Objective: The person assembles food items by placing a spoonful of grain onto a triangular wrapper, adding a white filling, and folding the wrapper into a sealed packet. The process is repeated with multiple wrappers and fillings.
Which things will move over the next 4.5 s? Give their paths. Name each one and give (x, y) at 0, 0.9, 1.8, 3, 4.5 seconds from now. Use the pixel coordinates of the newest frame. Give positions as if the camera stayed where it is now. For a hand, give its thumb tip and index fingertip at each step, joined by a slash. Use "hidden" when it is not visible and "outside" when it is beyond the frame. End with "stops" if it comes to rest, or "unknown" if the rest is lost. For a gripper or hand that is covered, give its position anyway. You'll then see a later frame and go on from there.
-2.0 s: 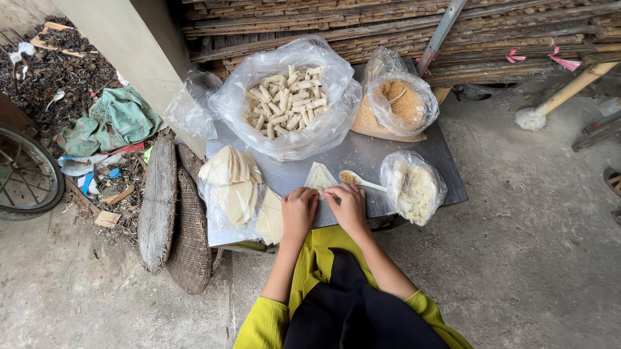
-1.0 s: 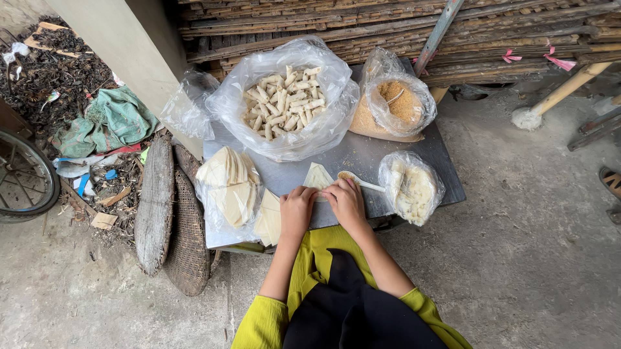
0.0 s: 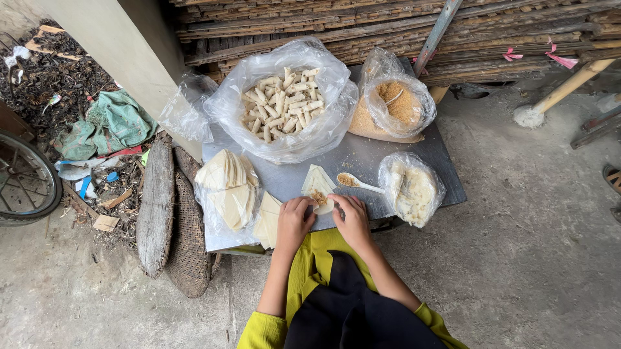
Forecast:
white plastic spoon: (356, 182) (342, 183) (327, 186) (328, 185) (358, 185)
right hand: (335, 210)/(330, 195) (349, 182)/(349, 181) (338, 186)/(332, 180) (341, 186)/(335, 180) (340, 214)/(344, 206)

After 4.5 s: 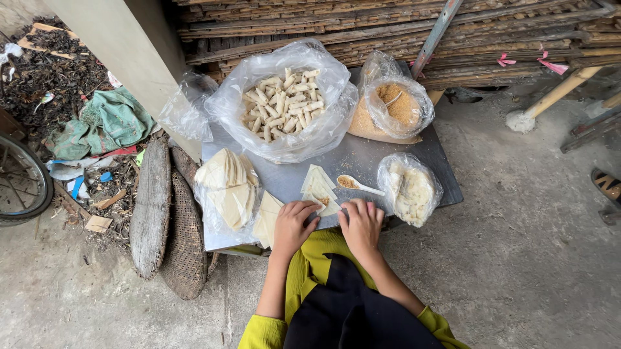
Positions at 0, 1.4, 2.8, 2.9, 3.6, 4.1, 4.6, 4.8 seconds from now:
triangular pastry wrapper: (323, 202) (321, 196) (317, 191) (316, 192) (316, 190) (319, 188) (315, 184) (315, 182)
left hand: (318, 219)/(318, 206) (313, 194)/(311, 195) (315, 199)/(314, 196) (315, 198)/(314, 195) (316, 196)/(314, 188) (318, 196)/(315, 186) (315, 190)/(313, 183) (313, 190)/(313, 181)
right hand: (340, 213)/(344, 206) (325, 195)/(326, 194) (323, 196)/(321, 189) (323, 200)/(321, 192) (325, 193)/(323, 191) (323, 191)/(322, 189) (324, 188)/(319, 181) (320, 189)/(320, 183)

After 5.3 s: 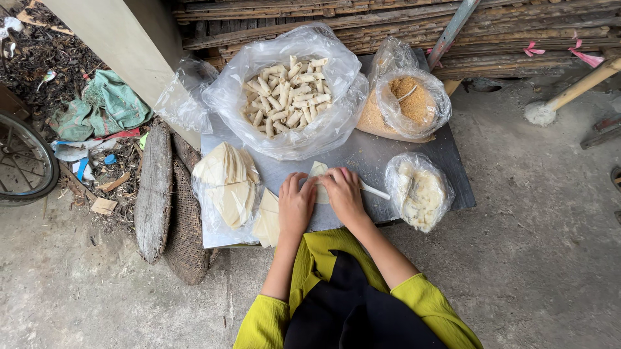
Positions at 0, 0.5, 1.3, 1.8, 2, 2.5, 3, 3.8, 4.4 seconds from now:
white plastic spoon: (367, 187) (367, 187) (357, 183) (367, 179) (419, 142) (417, 118) (415, 114) (379, 152) (330, 212)
triangular pastry wrapper: hidden (321, 188) (321, 188) (319, 185) (317, 196) (322, 203) (322, 206) stops
left hand: (314, 190)/(313, 179) (313, 196)/(313, 190) (313, 198)/(312, 195) (317, 188)/(315, 188) (322, 212)/(321, 206) (320, 222)/(317, 217) (316, 225)/(315, 220) (308, 224)/(308, 218) (307, 225)/(306, 220)
right hand: (324, 183)/(321, 177) (324, 178)/(322, 168) (360, 182)/(368, 170) (378, 188)/(379, 183) (427, 158)/(431, 153) (419, 122)/(420, 118) (415, 119)/(413, 113) (392, 167)/(393, 160) (345, 218)/(342, 209)

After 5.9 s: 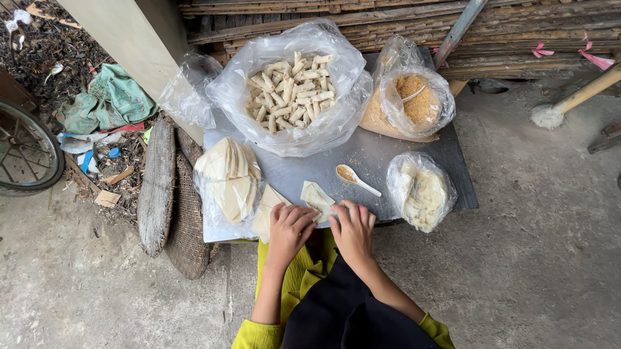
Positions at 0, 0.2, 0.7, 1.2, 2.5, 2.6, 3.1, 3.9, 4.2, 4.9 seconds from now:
left hand: (314, 223)/(314, 212) (315, 223)/(314, 213) (312, 220)/(310, 214) (315, 224)/(312, 218) (309, 209)/(306, 205) (309, 209)/(307, 203) (314, 216)/(312, 208) (312, 211)/(310, 208) (310, 208)/(309, 203) (311, 204)/(310, 202)
right hand: (331, 218)/(334, 206) (329, 217)/(331, 205) (329, 214)/(336, 206) (326, 221)/(327, 209) (319, 207)/(319, 203) (319, 207)/(319, 203) (324, 209)/(325, 199) (318, 211)/(320, 201) (317, 206)/(316, 202) (318, 208)/(319, 193)

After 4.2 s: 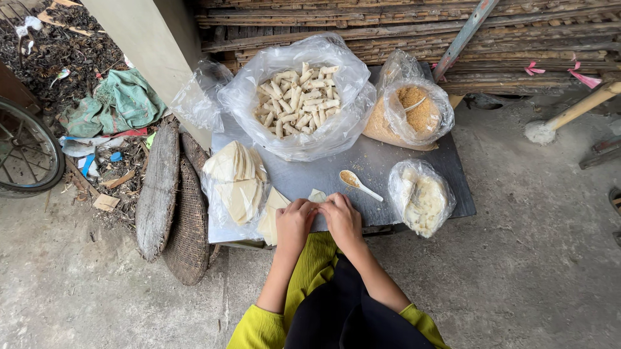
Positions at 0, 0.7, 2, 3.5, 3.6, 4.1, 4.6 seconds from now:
left hand: (315, 211)/(313, 207) (316, 208)/(314, 205) (315, 207)/(312, 194) (312, 203)/(310, 195) (312, 203)/(312, 199) (313, 204)/(312, 202) (315, 219)/(315, 204)
right hand: (322, 209)/(320, 205) (322, 211)/(323, 196) (322, 203)/(321, 196) (332, 158)/(329, 144) (331, 171)/(327, 160) (325, 198)/(322, 190) (325, 205)/(323, 202)

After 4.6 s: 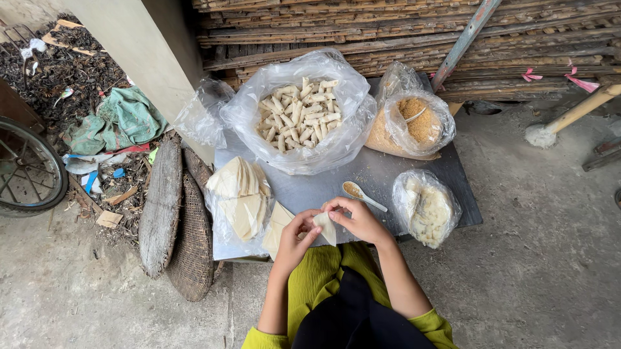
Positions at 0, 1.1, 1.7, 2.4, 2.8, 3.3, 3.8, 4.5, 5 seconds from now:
white plastic spoon: (362, 195) (362, 195) (362, 195) (361, 193) (361, 192) (415, 155) (438, 121) (404, 168) (360, 216)
triangular pastry wrapper: (325, 227) (330, 234) (336, 231) (333, 215) stops
left hand: (320, 229)/(319, 215) (320, 241)/(318, 216) (325, 231)/(320, 230) (327, 231)/(324, 229) (328, 233)/(325, 226) (326, 233)/(325, 230) (323, 231)/(321, 228) (326, 235)/(328, 227) (322, 233)/(321, 230)
right hand: (329, 216)/(327, 212) (340, 231)/(338, 228) (339, 214)/(341, 210) (327, 191)/(328, 172) (365, 202)/(374, 193) (416, 165)/(414, 164) (432, 135)/(426, 128) (410, 173)/(401, 168) (362, 223)/(355, 213)

